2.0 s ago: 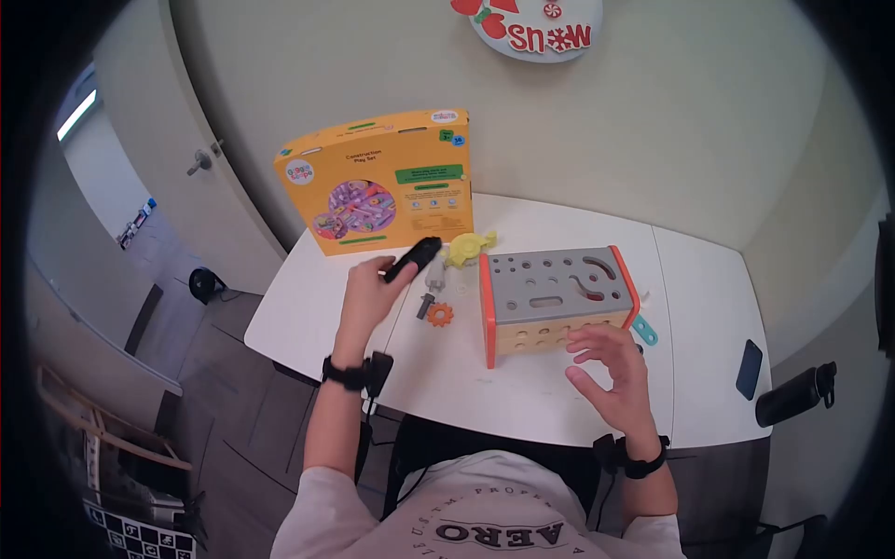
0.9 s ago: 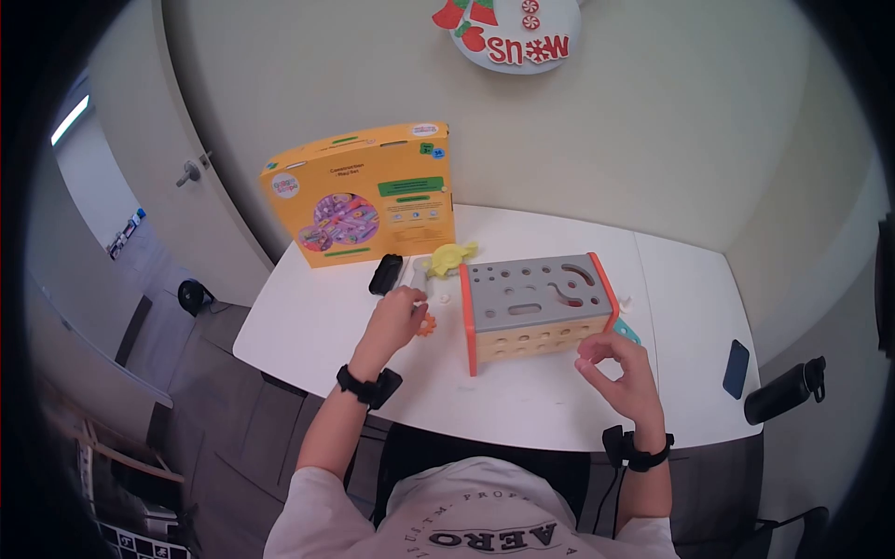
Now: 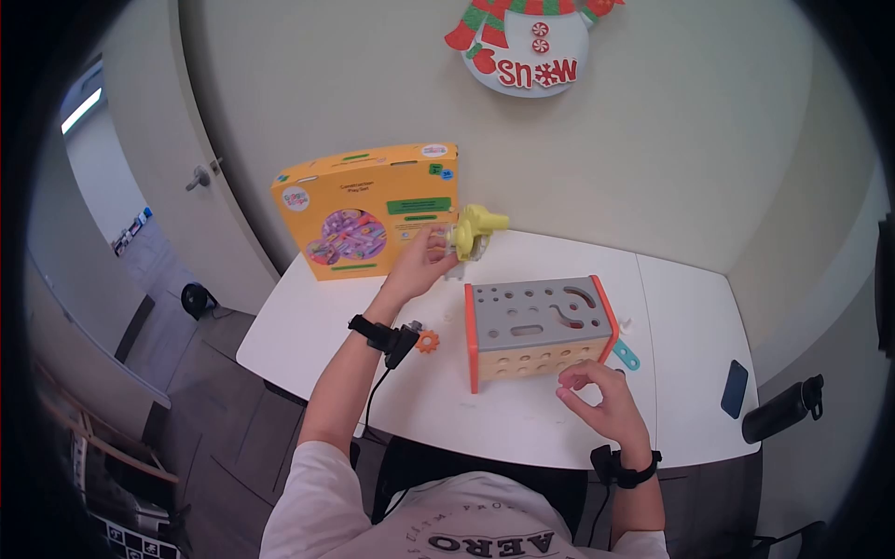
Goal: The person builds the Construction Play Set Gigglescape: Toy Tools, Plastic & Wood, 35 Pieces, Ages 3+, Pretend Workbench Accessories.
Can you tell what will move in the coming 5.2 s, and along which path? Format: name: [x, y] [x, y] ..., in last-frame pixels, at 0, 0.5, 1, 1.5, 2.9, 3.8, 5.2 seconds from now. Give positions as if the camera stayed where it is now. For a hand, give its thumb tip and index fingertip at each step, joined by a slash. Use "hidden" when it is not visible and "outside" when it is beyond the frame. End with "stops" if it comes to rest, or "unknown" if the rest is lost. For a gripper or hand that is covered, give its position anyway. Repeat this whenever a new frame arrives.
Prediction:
yellow toy circular saw: [471, 232] [496, 282] [495, 286] [495, 307] stops
white toy bolt: [625, 324] [625, 324] [625, 324] [625, 324] [606, 306] [596, 301] [588, 303]
left hand: [457, 255]/[447, 231] [488, 289]/[492, 248] [485, 297]/[490, 253] [482, 335]/[471, 270] [488, 372]/[458, 298] [489, 375]/[456, 302] [482, 376]/[453, 300]
right hand: [558, 395]/[564, 380] [555, 400]/[559, 385] [560, 398]/[565, 383] [639, 342]/[642, 337] [597, 316]/[599, 300] [592, 301]/[597, 295] [586, 305]/[589, 298]

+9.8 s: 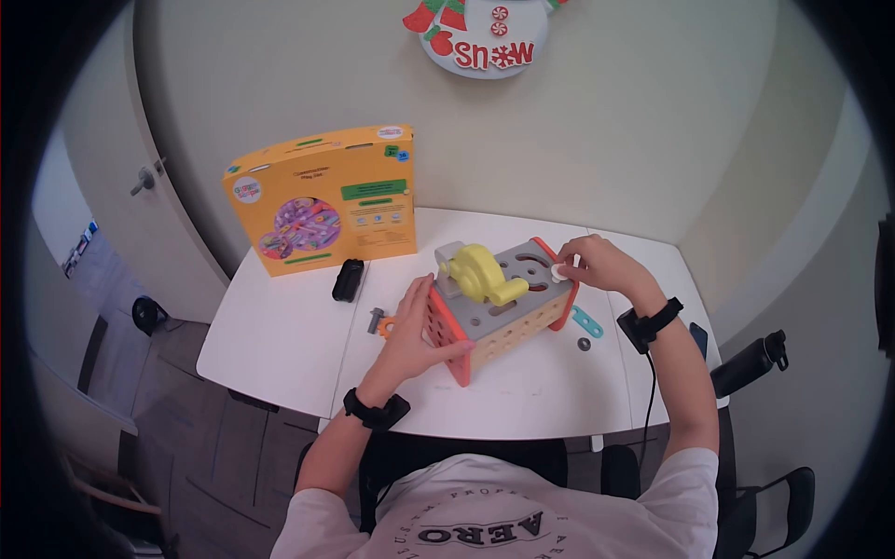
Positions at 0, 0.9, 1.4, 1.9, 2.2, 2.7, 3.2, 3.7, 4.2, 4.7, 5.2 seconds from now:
left hand: [467, 348]/[431, 276] [466, 349]/[429, 277] [464, 349]/[429, 276] [465, 349]/[423, 276] [396, 331]/[386, 299] [377, 330]/[383, 309] [395, 342]/[401, 325] [386, 323]/[391, 307] [390, 324]/[396, 305] [408, 327]/[416, 305] [392, 327]/[397, 312]
right hand: [556, 266]/[566, 267] [560, 268]/[570, 268] [554, 274]/[561, 260] [556, 291]/[560, 280] [509, 372]/[511, 361] [490, 396]/[489, 384] [488, 400]/[487, 387] [488, 400]/[487, 386] [505, 390]/[509, 382] [581, 327]/[577, 310] [580, 326]/[578, 310]

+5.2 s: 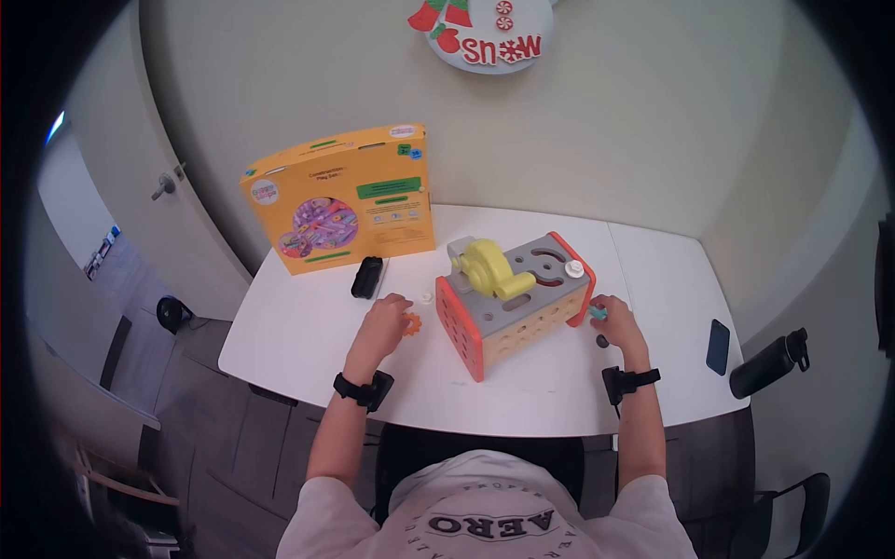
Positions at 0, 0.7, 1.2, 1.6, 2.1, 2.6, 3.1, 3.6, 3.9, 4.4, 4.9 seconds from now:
yellow toy circular saw: [489, 268] [489, 268] [489, 268] [489, 268] [489, 268] [489, 268] [489, 268] [489, 268] [489, 268] [458, 275] [413, 280]
toy workbench with gray top and orange ends: [513, 299] [513, 299] [513, 299] [513, 299] [513, 299] [513, 299] [513, 299] [513, 299] [513, 299] [508, 301] [484, 306]
white toy bolt: [573, 268] [573, 268] [573, 268] [573, 268] [573, 268] [573, 268] [573, 268] [573, 268] [573, 268] [563, 276] [542, 291]
white toy bolt: hidden hidden [613, 308] [603, 305] hidden hidden hidden hidden hidden hidden [582, 314]
left hand: [405, 322]/[410, 306] [414, 329]/[421, 307] [413, 322]/[415, 297] [418, 324]/[418, 301] [393, 326]/[395, 293] [392, 330]/[396, 300] [400, 334]/[406, 306] [408, 337]/[410, 306] [422, 319]/[419, 281] [459, 342]/[438, 276] [429, 329]/[421, 289]
right hand: [595, 322]/[593, 306] [583, 326]/[579, 311] [614, 322]/[617, 306] [600, 315]/[601, 299] [583, 318]/[585, 304] [562, 313]/[555, 272] [589, 295]/[586, 283] [601, 323]/[594, 300] [606, 320]/[605, 301] [569, 324]/[570, 308] [555, 350]/[563, 331]

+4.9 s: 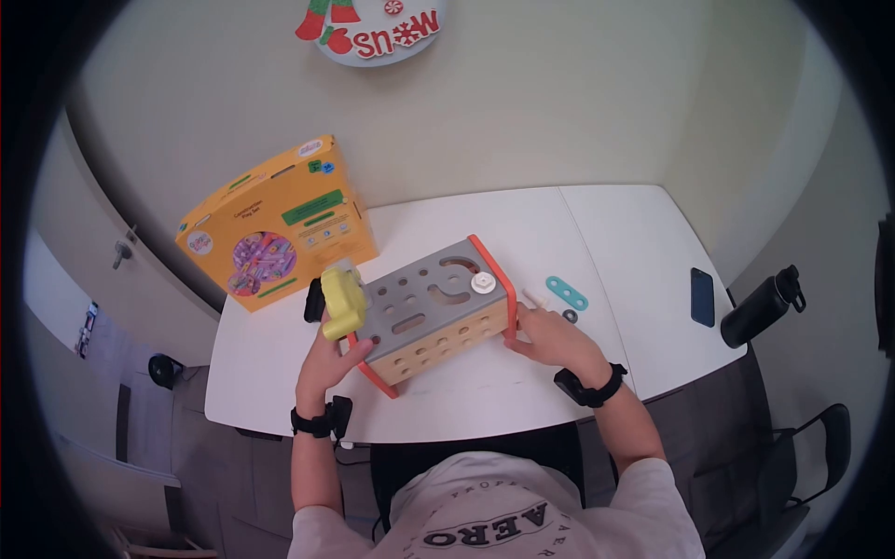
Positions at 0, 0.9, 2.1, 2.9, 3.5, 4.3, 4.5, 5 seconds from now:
yellow toy circular saw: [341, 300] [431, 278] [457, 284] [425, 292] stops
toy workbench with gray top and orange ends: [424, 310] [462, 303] [485, 300] [480, 299] stops
white toy bolt: [482, 282] [522, 261] [538, 250] [529, 252] stops
white toy bolt: hidden hidden hidden hidden [354, 272] [373, 340] [377, 344] [387, 335]
gray toy bolt: hidden [318, 379] [374, 326] [370, 330] stops
left hand: [369, 347]/[356, 306] [308, 405]/[307, 371] [363, 323]/[361, 308] [431, 283]/[439, 283] [367, 277]/[369, 264] [383, 343]/[370, 338] [389, 352]/[375, 344] [394, 340]/[387, 329]
right hand: [509, 342]/[514, 320] [533, 302]/[534, 296] [552, 287]/[553, 281] stops

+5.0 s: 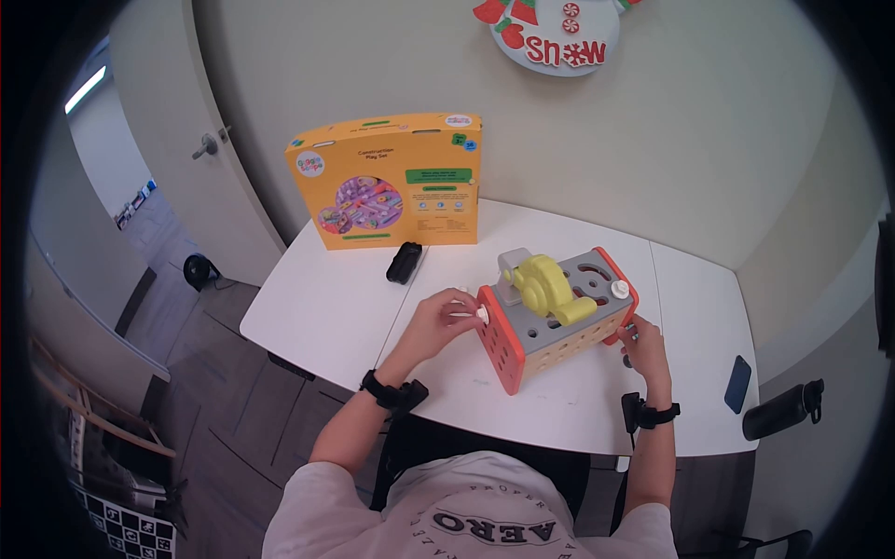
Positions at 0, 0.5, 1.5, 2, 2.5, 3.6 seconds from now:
yellow toy circular saw: [544, 285] [544, 285] [544, 285] [544, 285] [539, 285] [505, 231]
white toy bolt: [620, 289] [620, 289] [620, 289] [620, 289] [618, 290] [609, 274]
white toy nut: hidden [459, 288] [509, 374] [531, 378] [552, 380] [514, 396]
left hand: [478, 323]/[474, 310] [457, 300]/[462, 285] [506, 383]/[526, 342] [527, 395]/[544, 360] [518, 380]/[483, 298] [495, 334]/[486, 282]
right hand: [621, 329]/[621, 324] [621, 331]/[622, 326] [538, 388]/[537, 367] [527, 382]/[530, 371] [555, 387]/[549, 374] [511, 403]/[506, 368]

